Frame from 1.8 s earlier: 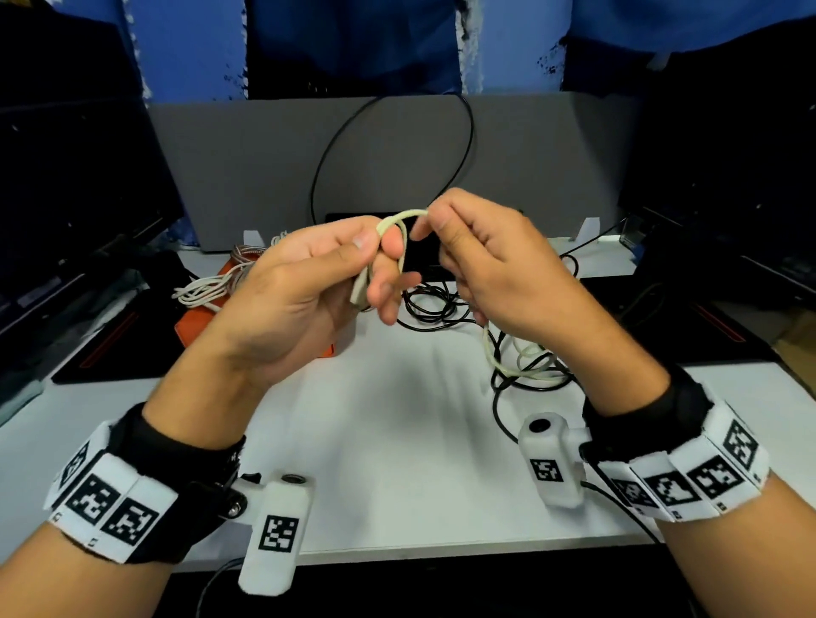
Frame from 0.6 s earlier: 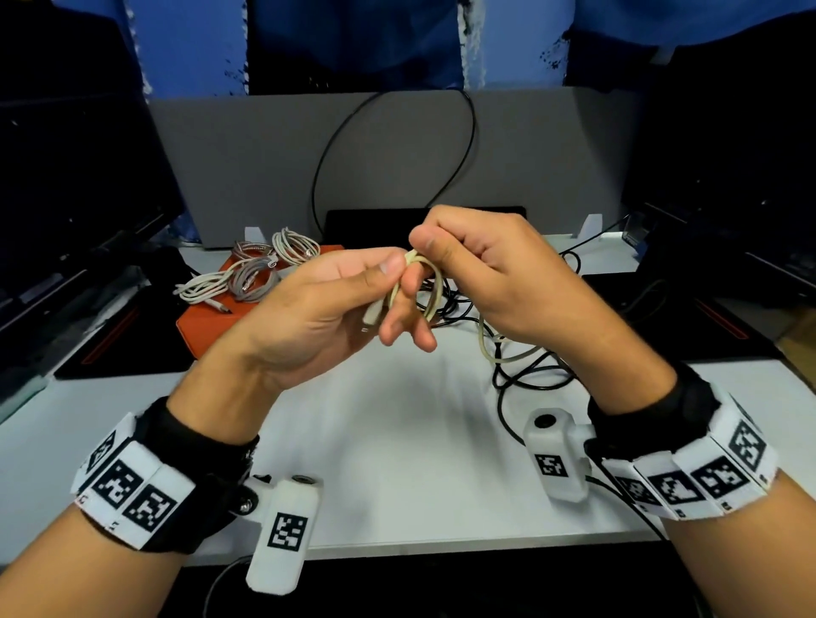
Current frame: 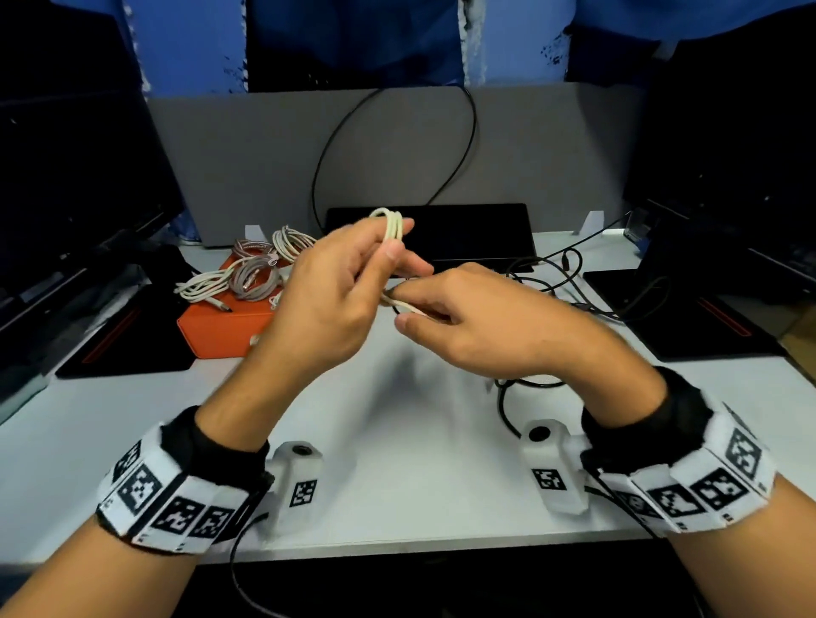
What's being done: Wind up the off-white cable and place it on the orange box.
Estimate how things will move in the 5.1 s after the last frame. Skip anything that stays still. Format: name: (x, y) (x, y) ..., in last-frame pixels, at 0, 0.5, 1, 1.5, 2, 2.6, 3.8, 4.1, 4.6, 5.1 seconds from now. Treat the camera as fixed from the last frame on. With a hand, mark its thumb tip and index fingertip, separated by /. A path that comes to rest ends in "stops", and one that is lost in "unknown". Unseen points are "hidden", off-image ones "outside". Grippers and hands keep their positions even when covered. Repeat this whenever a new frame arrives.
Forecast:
off-white USB cable: (390, 233) (401, 271) (412, 280) (369, 221) (405, 265) (418, 274) (412, 264) (408, 245) (384, 235) (403, 244)
left hand: (393, 242)/(413, 245) (398, 266)/(417, 289) (396, 268)/(421, 292) (350, 213)/(373, 226) (400, 255)/(400, 292) (396, 250)/(423, 282) (393, 261)/(418, 285) (378, 232)/(400, 250) (391, 247)/(390, 264) (368, 219)/(392, 250)
right hand: (397, 317)/(418, 343) (412, 247)/(405, 258) (421, 242)/(421, 266) (413, 269)/(376, 250) (421, 255)/(423, 250) (423, 221)/(418, 261) (426, 232)/(407, 254) (436, 225)/(414, 242) (381, 330)/(411, 349) (440, 198)/(399, 240)

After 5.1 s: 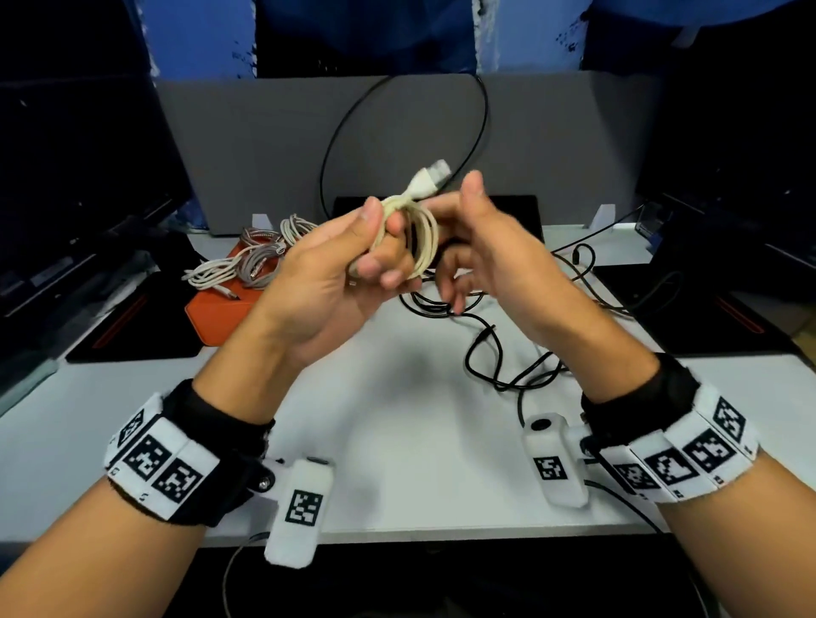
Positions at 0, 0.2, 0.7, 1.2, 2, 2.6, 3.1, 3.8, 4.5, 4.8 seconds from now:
off-white USB cable: (414, 232) (408, 226) (429, 208) (436, 240) (404, 233) (422, 246) (410, 259) (406, 269) (395, 230) (403, 231)
left hand: (379, 206)/(403, 237) (381, 206)/(404, 231) (405, 204)/(429, 235) (390, 235)/(424, 232) (378, 216)/(400, 224) (395, 274)/(404, 259) (388, 240)/(391, 237) (396, 266)/(425, 232) (376, 205)/(388, 209) (383, 208)/(396, 217)
right hand: (454, 185)/(410, 228) (420, 228)/(414, 243) (445, 194)/(439, 215) (453, 214)/(436, 241) (423, 234)/(401, 232) (448, 222)/(435, 247) (436, 243)/(431, 254) (419, 247)/(408, 272) (427, 258)/(416, 266) (446, 226)/(435, 237)

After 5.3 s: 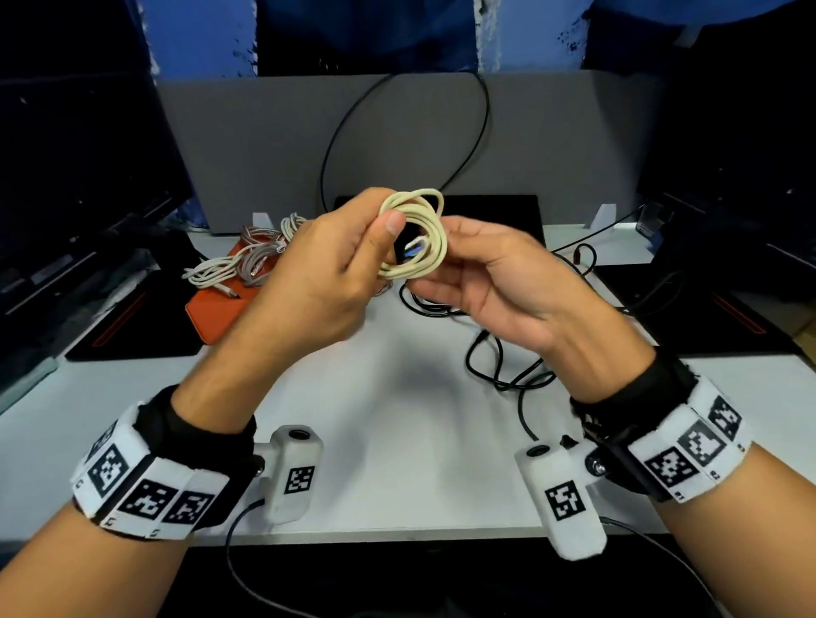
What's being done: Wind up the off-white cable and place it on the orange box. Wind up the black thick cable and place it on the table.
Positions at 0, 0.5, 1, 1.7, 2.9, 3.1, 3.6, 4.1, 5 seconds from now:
off-white USB cable: (413, 234) (404, 241) (396, 225) (405, 211) (396, 234) (394, 247) (321, 244) (341, 235) (369, 310)
left hand: (397, 213)/(412, 226) (390, 219)/(395, 236) (385, 216)/(396, 199) (404, 233)/(381, 170) (378, 247)/(385, 242) (378, 250)/(381, 256) (304, 229)/(309, 219) (315, 290)/(321, 276) (363, 292)/(355, 299)
right hand: (433, 236)/(414, 232) (407, 280)/(394, 272) (433, 231)/(404, 249) (446, 218)/(415, 218) (420, 245)/(401, 249) (415, 253)/(401, 261) (340, 247)/(338, 259) (356, 231)/(355, 242) (372, 301)/(379, 312)

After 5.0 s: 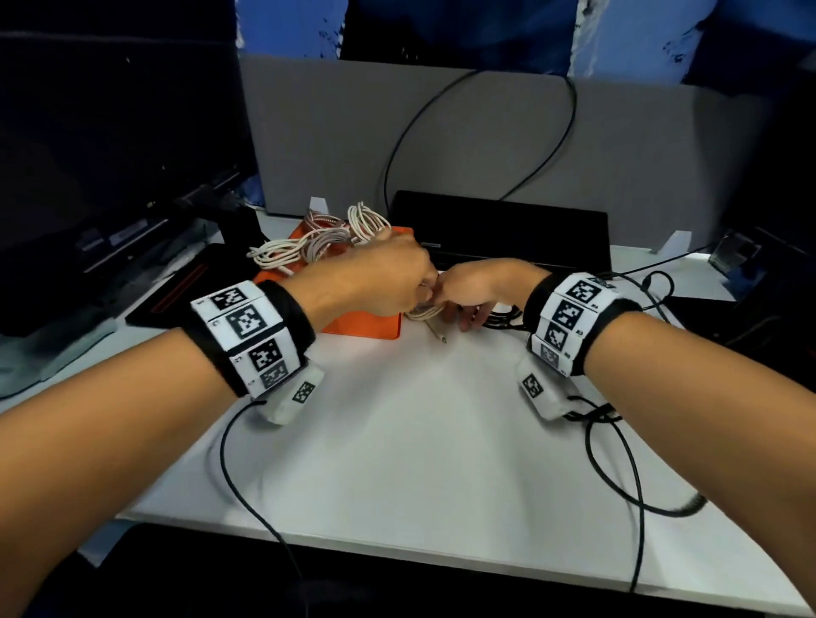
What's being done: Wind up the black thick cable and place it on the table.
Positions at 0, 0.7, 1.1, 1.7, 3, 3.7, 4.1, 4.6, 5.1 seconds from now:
thick black cable: (606, 420) (606, 420) (724, 373) (757, 369) (808, 360) outside outside (810, 342) outside
thin black cable: (500, 316) (500, 316) (500, 316) (500, 316) (500, 316) (500, 316) (706, 249) (758, 299) (758, 299)
left hand: (430, 294)/(419, 300) (462, 304)/(445, 303) (551, 363)/(546, 331) (571, 298)/(544, 307) (641, 241)/(637, 166) (560, 174)/(552, 152) (597, 197)/(552, 236) (593, 227)/(550, 229) (607, 336)/(584, 339)
right hand: (431, 303)/(436, 315) (562, 335)/(549, 291) (596, 274)/(608, 272) (653, 368)/(648, 354) (660, 169)/(665, 181) (621, 328)/(618, 317) (705, 96)/(715, 89) (686, 112)/(692, 120) (710, 84)/(715, 93)

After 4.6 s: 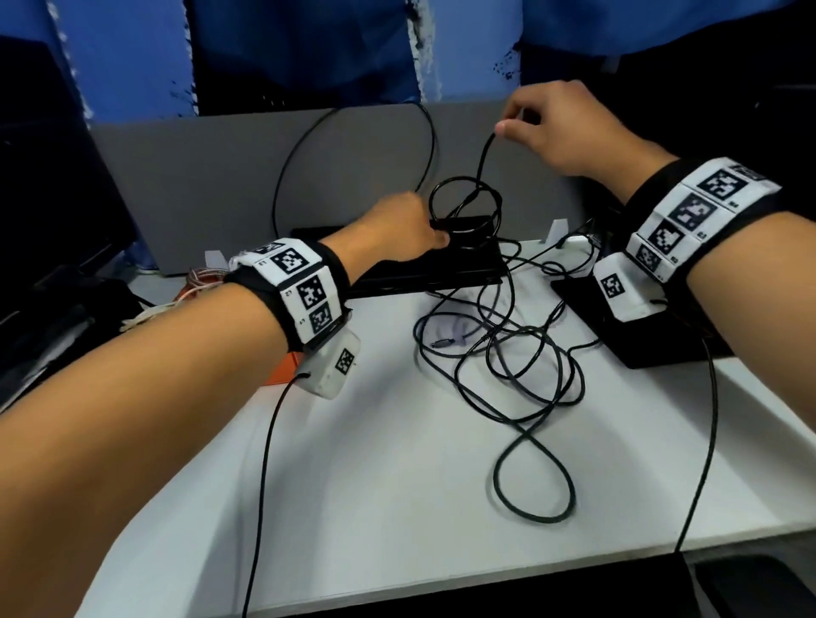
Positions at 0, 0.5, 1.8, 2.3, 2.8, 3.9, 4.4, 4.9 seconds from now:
thick black cable: (500, 338) (514, 346) (482, 299) (377, 146) (448, 229) (355, 230) (371, 227) (307, 161)
left hand: (451, 238)/(417, 246) (496, 332)/(476, 339) (498, 160)/(496, 182) (272, 58)/(298, 93) (474, 139)/(453, 173) (315, 1)/(345, 44) outside/(371, 14) outside/(257, 8)
right hand: (497, 128)/(507, 133) (510, 102)/(520, 107) outside/(422, 35) (531, 186)/(521, 207) outside/(420, 18) (436, 219)/(423, 172) (357, 255)/(361, 248) (526, 163)/(517, 174)

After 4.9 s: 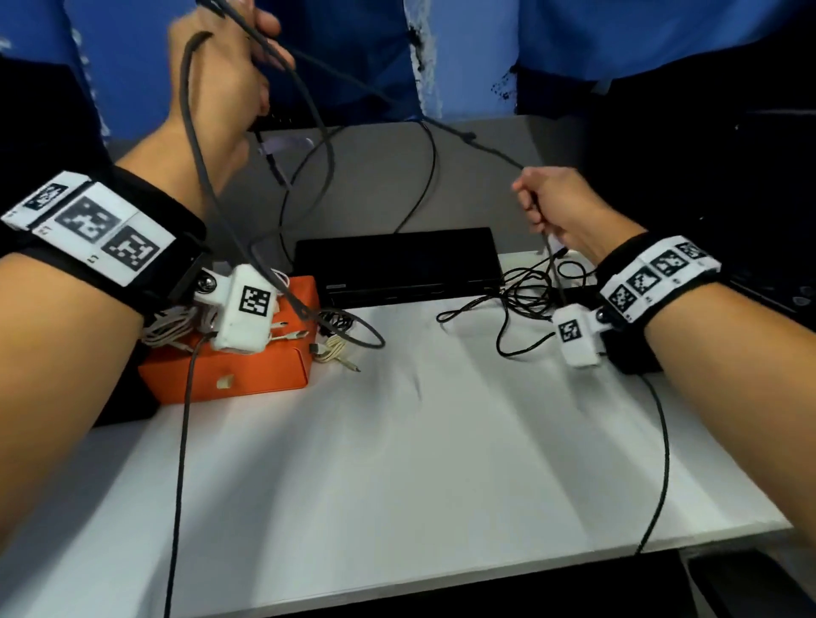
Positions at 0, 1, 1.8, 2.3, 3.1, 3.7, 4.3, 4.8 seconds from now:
thick black cable: (319, 178) (370, 177) (452, 325) (467, 333) (441, 358) (389, 379) (383, 240) (390, 258)
left hand: (236, 4)/(277, 42) (311, 71)/(325, 110) (420, 210)/(416, 229) (382, 260)/(391, 286) (360, 307)/(386, 331) (338, 283)/(365, 280) (226, 227)/(230, 241) (328, 267)/(359, 281)
right hand: (523, 179)/(515, 190) (527, 127)/(534, 96) (417, 199)/(418, 193) (419, 253)/(414, 252) (407, 282)/(392, 290) (375, 392)/(379, 396) (494, 275)/(500, 279) (462, 217)/(449, 204)

